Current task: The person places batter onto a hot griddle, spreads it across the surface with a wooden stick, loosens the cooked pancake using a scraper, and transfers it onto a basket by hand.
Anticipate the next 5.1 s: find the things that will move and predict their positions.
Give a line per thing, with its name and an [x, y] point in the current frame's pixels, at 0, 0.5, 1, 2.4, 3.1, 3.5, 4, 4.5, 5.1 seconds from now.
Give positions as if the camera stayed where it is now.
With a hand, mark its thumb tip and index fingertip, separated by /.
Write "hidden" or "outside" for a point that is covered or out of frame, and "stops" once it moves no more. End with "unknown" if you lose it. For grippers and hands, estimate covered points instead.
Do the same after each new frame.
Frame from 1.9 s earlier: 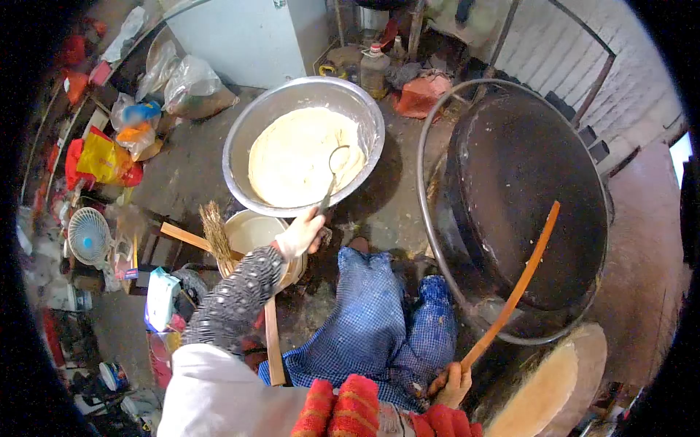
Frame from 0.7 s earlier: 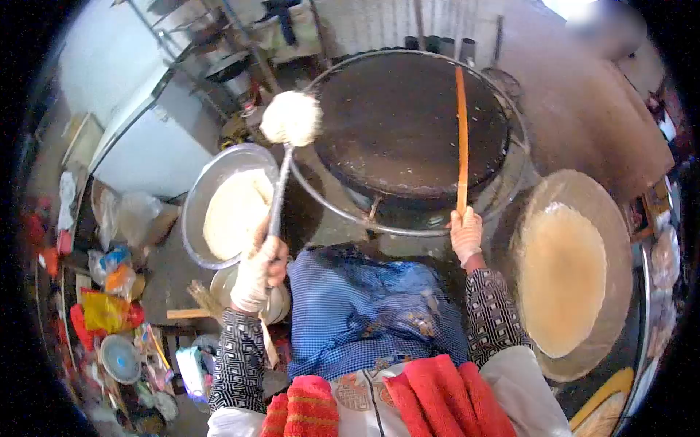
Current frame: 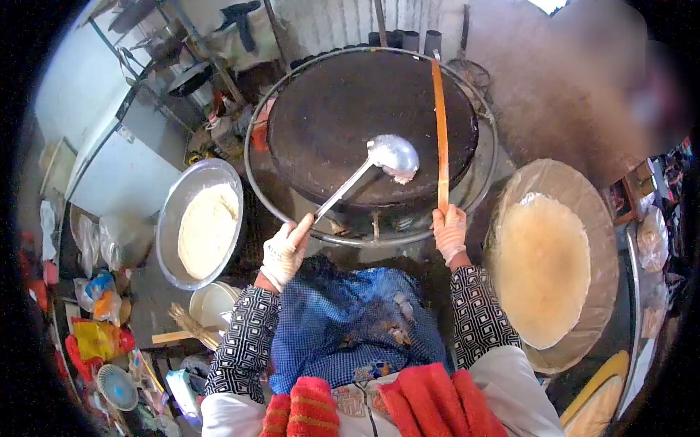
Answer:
long wooden spreading stick: [442, 137] [454, 146] [341, 169] [394, 157] [408, 154] [404, 157] [404, 152] [388, 162] [393, 159]
metal ladle with blue handle: [359, 175] [200, 233] [213, 274] stops
left hand: [304, 237]/[311, 216] [214, 275]/[198, 261] [233, 271]/[219, 256] [335, 252]/[331, 234] [314, 244]/[312, 227] [353, 263]/[345, 241] [330, 256]/[327, 236] [323, 247]/[312, 230] [346, 260]/[341, 238]
right hand: [435, 210]/[444, 210] [451, 225]/[448, 227] [391, 229]/[402, 232] [429, 213]/[440, 215] [445, 208]/[455, 210] [435, 210]/[445, 213] [445, 200]/[454, 201] [440, 214]/[449, 211] [438, 209]/[448, 211]

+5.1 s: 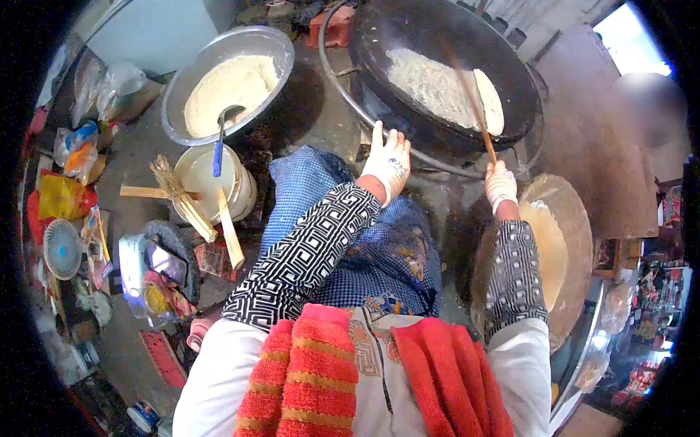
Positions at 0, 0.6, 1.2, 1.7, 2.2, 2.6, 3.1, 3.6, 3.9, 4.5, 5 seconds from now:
long wooden spreading stick: [472, 102] [486, 110] [480, 106] [497, 105] [496, 111] [502, 115] [493, 105] [488, 105] [490, 98] [496, 112] [497, 110]
round black rotating griddle with metal ring: [444, 72] [448, 67] [456, 63] [467, 66] [473, 71] [479, 71] [474, 68] [464, 66] [461, 68] [451, 72] [451, 71]
left hand: [401, 163]/[404, 140] [385, 144]/[384, 125] [411, 166]/[411, 138] [397, 149]/[395, 129] [371, 132]/[366, 111] [374, 134]/[379, 109] [410, 168]/[416, 147] [386, 147]/[387, 127] [377, 141]/[375, 120] [410, 171]/[413, 146] [389, 149]/[391, 132]
right hand: [491, 163]/[496, 170] [497, 167]/[503, 171] [500, 164]/[504, 170] [503, 159]/[505, 165] [504, 167]/[505, 175] [505, 164]/[508, 170] [505, 163]/[507, 170] [494, 162]/[499, 167] [499, 161]/[503, 168] [502, 166]/[507, 173] [505, 163]/[508, 168]

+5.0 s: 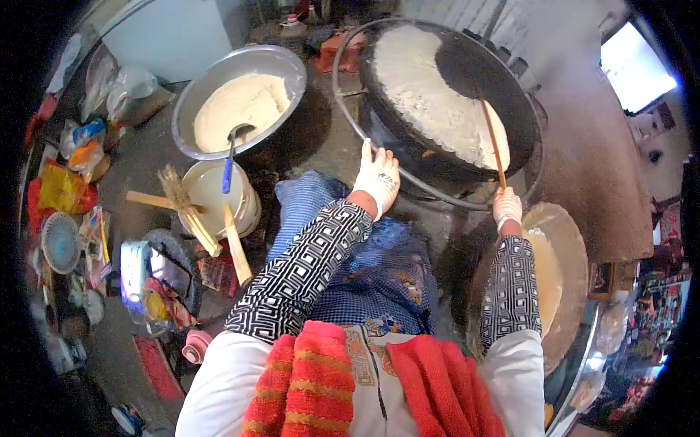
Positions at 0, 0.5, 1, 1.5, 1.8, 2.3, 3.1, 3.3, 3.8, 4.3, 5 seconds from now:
long wooden spreading stick: [493, 138] [482, 136] [486, 131] [493, 136] [495, 135] [493, 140] [467, 118] [492, 124] [493, 136] [453, 123] [493, 142]
round black rotating griddle with metal ring: [448, 101] [453, 100] [447, 100] [444, 100] [447, 101] [454, 103] [462, 88] [460, 90] [468, 96] [460, 93] [449, 102]
left hand: [389, 174]/[392, 158] [368, 152]/[370, 136] [400, 188]/[405, 169] [382, 172]/[384, 154] [376, 163]/[375, 144] [362, 147]/[361, 125] [391, 189]/[396, 157] [387, 181]/[391, 152] [372, 171]/[373, 145] [397, 193]/[401, 165] [378, 170]/[379, 151]
right hand: [500, 188]/[504, 194] [492, 191]/[497, 195] [490, 192]/[496, 196] [501, 186]/[503, 193] [500, 184]/[504, 191] [500, 193]/[504, 199] [484, 177]/[486, 182] [498, 175]/[499, 180] [498, 191]/[501, 197] [481, 189]/[484, 193] [499, 191]/[504, 196]

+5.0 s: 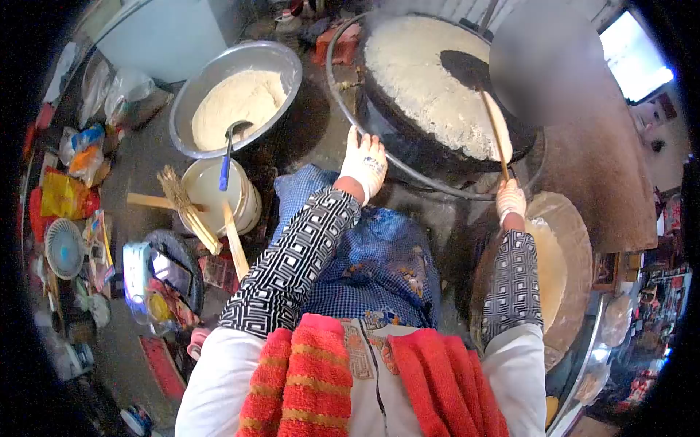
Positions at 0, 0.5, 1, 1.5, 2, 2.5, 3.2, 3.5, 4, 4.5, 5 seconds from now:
long wooden spreading stick: [494, 131] [476, 119] [492, 126] [481, 121] [484, 115] [490, 124] [487, 127] [482, 123] [497, 138] [487, 135] [485, 132]
round black rotating griddle with metal ring: [448, 92] [435, 94] [443, 92] [447, 89] [449, 88] [445, 91] [445, 92] [441, 90] [442, 102] [449, 112] [459, 101]
left hand: [377, 162]/[378, 143] [386, 162]/[384, 152] [393, 173]/[396, 157] [378, 158]/[377, 143] [375, 155]/[370, 139] [392, 171]/[395, 153] [371, 147]/[370, 133] [385, 152]/[383, 136] [397, 176]/[401, 158] [386, 167]/[387, 144] [374, 159]/[379, 134]

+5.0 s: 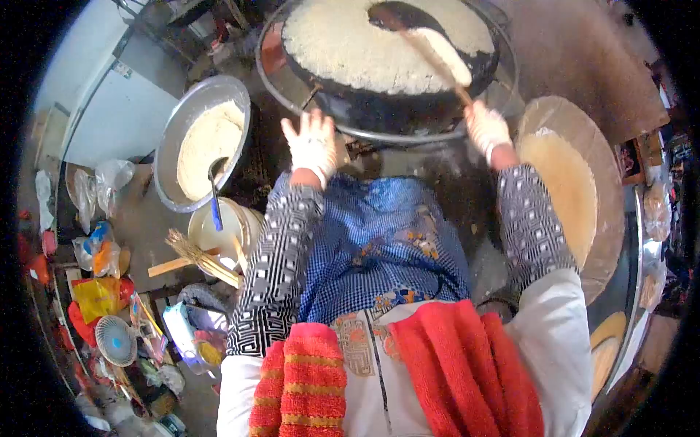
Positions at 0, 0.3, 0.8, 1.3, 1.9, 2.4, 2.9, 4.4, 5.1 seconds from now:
long wooden spreading stick: [435, 63] [437, 60] [448, 57] [411, 66] [405, 71] [426, 113] [391, 97] [404, 49] [426, 49]
round black rotating griddle with metal ring: [388, 46] [391, 33] [392, 31] [389, 25] [386, 30] [375, 28] [361, 24] [357, 47] [356, 47]
left hand: [333, 141]/[326, 117] [376, 156]/[367, 127] [347, 149]/[338, 122] [383, 150]/[375, 124] [339, 134]/[337, 122] [342, 142]/[336, 122] [357, 146]/[348, 120] [315, 128]/[307, 110] [345, 147]/[342, 125]
right hand: [469, 108]/[476, 114] [468, 104]/[476, 107] [476, 99]/[481, 106] [462, 120]/[470, 125] [469, 137]/[478, 134] [486, 186]/[494, 185] [461, 150]/[467, 148] [455, 101]/[463, 107] [467, 97]/[478, 102]

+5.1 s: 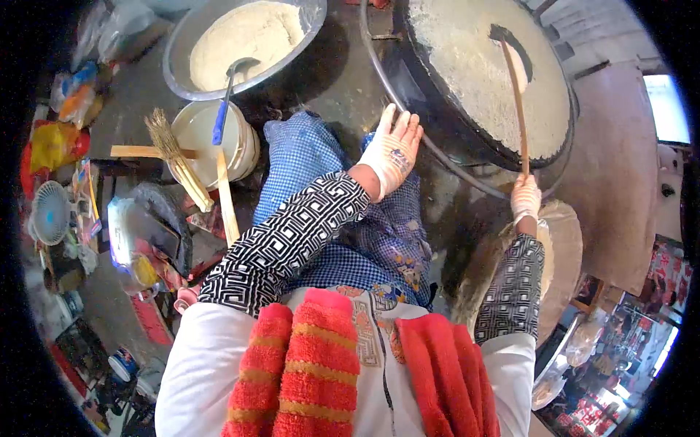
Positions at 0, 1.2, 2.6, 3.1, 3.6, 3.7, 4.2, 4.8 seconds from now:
long wooden spreading stick: [520, 109] [529, 111] [522, 51] [529, 73] [518, 82] [522, 103] [520, 99] [530, 111]
round black rotating griddle with metal ring: [487, 74] [496, 52] [498, 4] [513, 30] [497, 51] [499, 57] [493, 79] [524, 64]
left hand: [406, 149]/[416, 126] [426, 118]/[418, 117] [428, 94]/[426, 61] [426, 95]/[435, 71] [377, 73]/[376, 69] [371, 64]/[371, 62] [355, 29]/[356, 30] [431, 181]/[445, 148]
right hand: [520, 172]/[523, 181] [531, 180]/[534, 184] [537, 115]/[542, 124] [537, 135]/[539, 142] [530, 155]/[535, 159] [531, 175]/[534, 179] [515, 189]/[517, 178] [512, 153]/[507, 144]

